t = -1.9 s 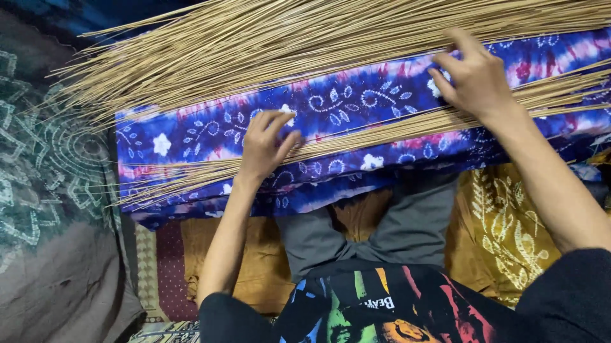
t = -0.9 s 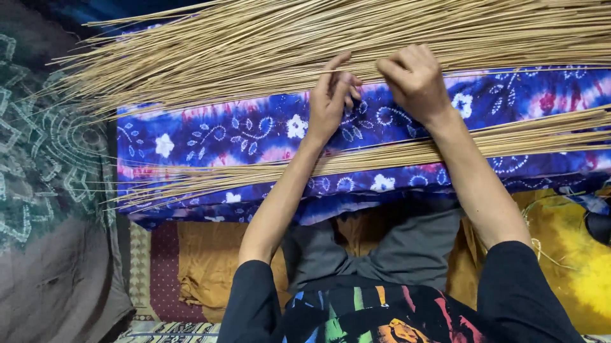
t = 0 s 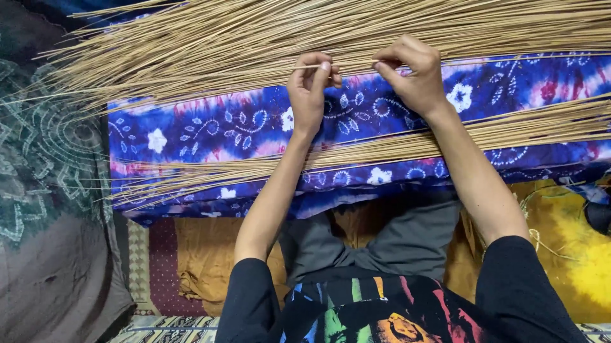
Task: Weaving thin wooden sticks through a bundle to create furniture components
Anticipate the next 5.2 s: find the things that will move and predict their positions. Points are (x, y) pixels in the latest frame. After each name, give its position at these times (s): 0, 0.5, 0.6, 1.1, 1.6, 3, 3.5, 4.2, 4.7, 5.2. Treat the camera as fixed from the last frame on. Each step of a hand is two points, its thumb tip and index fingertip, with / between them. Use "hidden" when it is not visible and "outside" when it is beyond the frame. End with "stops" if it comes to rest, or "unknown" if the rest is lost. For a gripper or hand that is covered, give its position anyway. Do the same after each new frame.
thin wooden stick: (205, 81) (207, 93) (208, 89) (212, 97) (216, 99) (218, 100) (217, 104) (220, 101) (224, 101) (227, 99)
right hand: (376, 64)/(375, 60) (378, 70)/(380, 48) (382, 65)/(382, 54) (396, 50)/(389, 35) (372, 72)/(370, 62) (381, 69)/(379, 58) (383, 66)/(383, 46) (378, 65)/(386, 34) (388, 56)/(382, 47) (391, 58)/(392, 55)

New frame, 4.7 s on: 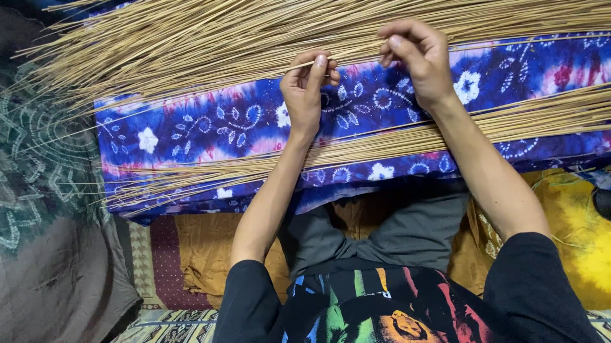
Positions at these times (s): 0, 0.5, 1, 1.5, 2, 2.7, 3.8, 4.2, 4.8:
thin wooden stick: (210, 97) (213, 95) (201, 90) (219, 96) (241, 91) (237, 86) (221, 90) (224, 97) (235, 88)
left hand: (323, 60)/(326, 54) (322, 60)/(325, 53) (325, 60)/(329, 54) (327, 60)/(331, 53) (329, 63)/(332, 51) (325, 64)/(326, 54) (328, 66)/(329, 58) stops
right hand: (389, 43)/(381, 32) (391, 45)/(393, 41) (380, 51)/(379, 40) (382, 46)/(378, 36) (391, 44)/(388, 35) (401, 43)/(402, 34) (390, 51)/(391, 43) (383, 54)/(385, 44) (388, 50)/(390, 41)

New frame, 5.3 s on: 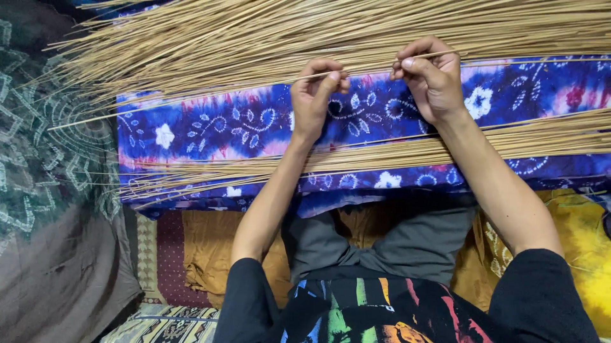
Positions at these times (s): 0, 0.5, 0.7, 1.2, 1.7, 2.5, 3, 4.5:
thin wooden stick: (256, 86) (265, 94) (276, 89) (289, 87) (309, 87) (331, 78) (352, 75) (417, 68)
left hand: (339, 77)/(339, 66) (326, 85)/(327, 77) (316, 83)/(316, 74) (320, 83)/(318, 73) (326, 87)/(326, 77) (325, 85)/(324, 75) (326, 87)/(327, 77) (336, 89)/(339, 80)
right hand: (405, 64)/(408, 54) (393, 70)/(394, 61) (408, 60)/(409, 51) (403, 65)/(405, 56) (395, 70)/(397, 59) (394, 69)/(397, 61) (395, 71)/(397, 63) (387, 79)/(388, 69)

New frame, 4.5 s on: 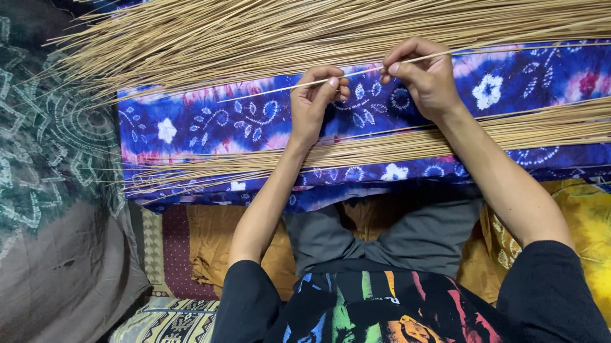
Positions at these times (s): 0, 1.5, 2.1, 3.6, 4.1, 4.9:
thin wooden stick: (420, 59) (469, 52) (459, 49) (415, 47) (393, 45) (362, 63)
left hand: (337, 82)/(340, 73) (344, 84)/(347, 76) (330, 78)/(333, 71) (300, 68)/(303, 62) (305, 67)/(307, 59) (329, 78)/(329, 68)
right hand: (390, 71)/(390, 60) (382, 78)/(383, 66) (396, 65)/(397, 54) (404, 54)/(405, 45) (413, 44)/(414, 36) (391, 60)/(390, 51)

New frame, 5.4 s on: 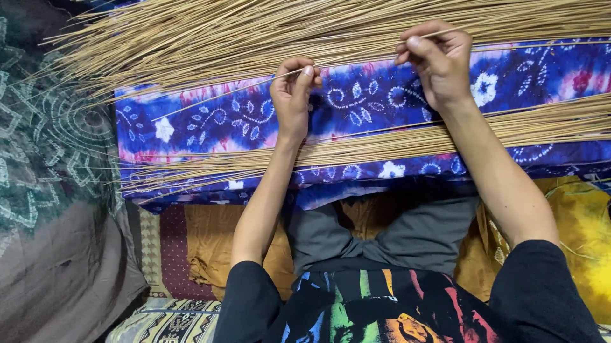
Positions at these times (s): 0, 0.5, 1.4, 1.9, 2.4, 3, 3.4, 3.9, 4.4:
thin wooden stick: (355, 52) (325, 72) (302, 75) (278, 83) (268, 88) (255, 91) (264, 85) (261, 90) (255, 90)
left hand: (310, 71)/(309, 63) (321, 78)/(318, 70) (300, 78)/(298, 70) (318, 82)/(316, 74) (316, 84)/(314, 74) (316, 85)/(314, 77) (301, 80)/(299, 72) (307, 81)/(305, 73) (318, 79)/(317, 73)
right hand: (409, 42)/(409, 35) (389, 61)/(389, 52) (395, 59)/(395, 51) (382, 70)/(380, 61) (384, 68)/(384, 61) (385, 70)/(383, 61) (400, 56)/(400, 48) (394, 59)/(393, 50) (385, 67)/(386, 54)

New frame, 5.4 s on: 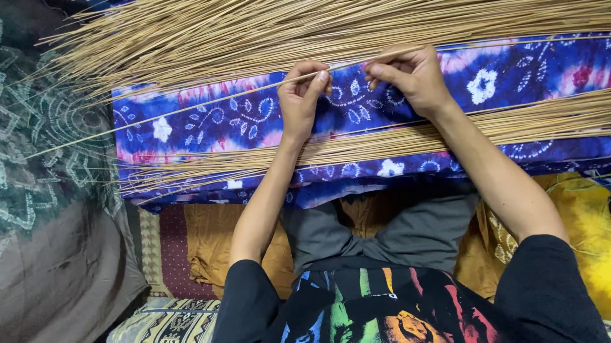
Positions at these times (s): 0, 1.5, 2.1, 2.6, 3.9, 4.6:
thin wooden stick: (227, 98) (221, 102) (230, 110) (208, 102) (220, 88) (308, 116)
left hand: (327, 76)/(326, 68) (335, 80)/(334, 76) (345, 85)/(345, 79) (323, 73)/(323, 66) (295, 61)/(301, 61) (224, 136)/(217, 126)
right hand: (371, 72)/(369, 64) (369, 70)/(368, 68) (386, 48)/(382, 73) (383, 53)/(380, 58) (381, 56)/(372, 56) (546, 86)/(542, 73)

